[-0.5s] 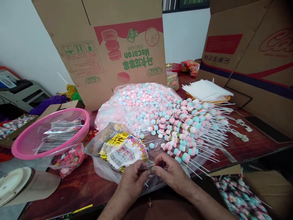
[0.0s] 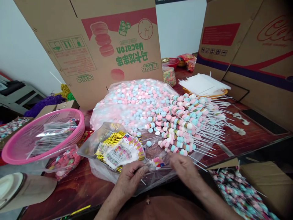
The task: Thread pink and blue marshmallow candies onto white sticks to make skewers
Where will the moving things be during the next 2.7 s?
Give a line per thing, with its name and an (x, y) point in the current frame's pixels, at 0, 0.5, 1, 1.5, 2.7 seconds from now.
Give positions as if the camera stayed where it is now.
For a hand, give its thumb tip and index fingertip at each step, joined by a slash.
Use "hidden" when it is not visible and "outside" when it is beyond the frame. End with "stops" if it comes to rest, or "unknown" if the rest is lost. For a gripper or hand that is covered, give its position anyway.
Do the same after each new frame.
clear printed candy wrapper: (153, 163) (143, 159) (144, 160) (146, 159) (137, 151)
pink and blue marshmallow skewer: (176, 149) (179, 151) (171, 160) (175, 158) (146, 159)
left hand: (146, 168)/(146, 174) (134, 163)/(137, 168) (137, 159)/(131, 168) (139, 158)/(133, 169) (133, 133)/(138, 141)
right hand: (170, 156)/(174, 168) (199, 161)/(188, 154) (203, 166)/(188, 159) (204, 165)/(190, 157) (161, 170)/(155, 176)

